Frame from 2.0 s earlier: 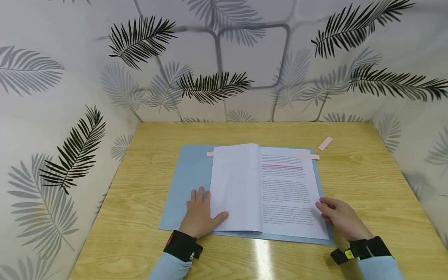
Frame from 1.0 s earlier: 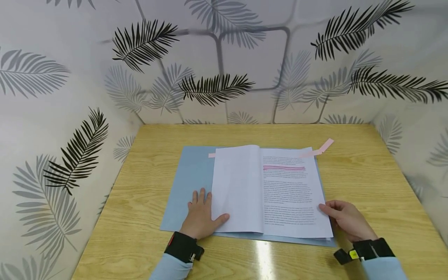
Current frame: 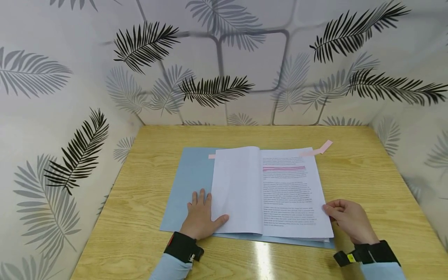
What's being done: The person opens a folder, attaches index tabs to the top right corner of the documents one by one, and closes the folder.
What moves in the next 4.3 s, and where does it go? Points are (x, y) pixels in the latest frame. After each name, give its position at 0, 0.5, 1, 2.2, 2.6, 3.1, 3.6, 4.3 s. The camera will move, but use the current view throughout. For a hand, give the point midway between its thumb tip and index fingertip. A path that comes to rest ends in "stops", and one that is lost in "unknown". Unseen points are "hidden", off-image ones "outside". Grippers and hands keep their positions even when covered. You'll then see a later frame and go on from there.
printed page with pink highlighting: (293, 192) (293, 194) (292, 193) (258, 183) (242, 192) (237, 193) (243, 188) (243, 188)
left hand: (220, 199) (221, 199) (220, 199) (216, 196) (209, 190) (209, 191) (210, 193) (215, 193)
right hand: (317, 200) (315, 200) (308, 192) (264, 178) (256, 180) (250, 183) (249, 184) (256, 178)

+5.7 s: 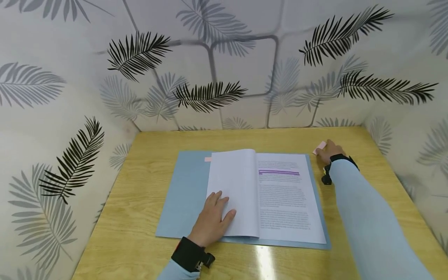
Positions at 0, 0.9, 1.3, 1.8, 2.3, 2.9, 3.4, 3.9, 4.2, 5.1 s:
pad of pink index tabs: (319, 147) (325, 150) (298, 156) (253, 187) (255, 186) (255, 187) (257, 185) (257, 183) (258, 182) (261, 184)
left hand: (232, 199) (232, 199) (240, 189) (250, 183) (252, 183) (253, 183) (255, 183) (254, 181) (252, 179) (258, 191)
right hand: (315, 146) (325, 146) (300, 153) (261, 179) (261, 178) (261, 179) (261, 178) (262, 177) (262, 177) (259, 181)

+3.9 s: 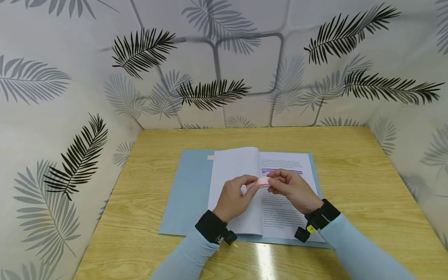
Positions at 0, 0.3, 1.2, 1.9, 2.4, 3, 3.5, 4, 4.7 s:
pad of pink index tabs: (262, 181) (262, 181) (266, 182) (267, 184) (275, 177) (308, 157) (334, 148) (326, 146) hidden
single pink index tab: hidden (260, 185) (259, 186) (256, 191) (258, 189) (249, 193) stops
left hand: (258, 179) (256, 178) (262, 190) (255, 195) (253, 196) (245, 197) stops
right hand: (265, 176) (266, 176) (263, 180) (264, 180) (271, 173) (302, 154) (328, 145) (323, 143) unknown

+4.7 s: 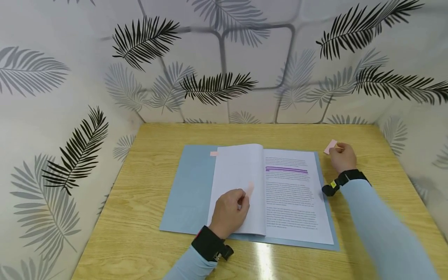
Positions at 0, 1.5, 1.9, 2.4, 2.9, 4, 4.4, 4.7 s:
single pink index tab: (249, 191) (260, 191) (261, 191) (278, 183) (295, 172) (297, 159) (301, 159) (303, 159)
left hand: (247, 194) (259, 187) (260, 187) (261, 184) (242, 186) (274, 194) unknown

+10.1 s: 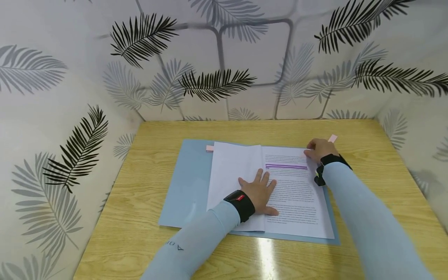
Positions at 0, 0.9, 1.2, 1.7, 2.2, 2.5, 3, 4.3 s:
right hand: (301, 149) (299, 149) (298, 151) (300, 151) (302, 149) (299, 150) (302, 149) (316, 147)

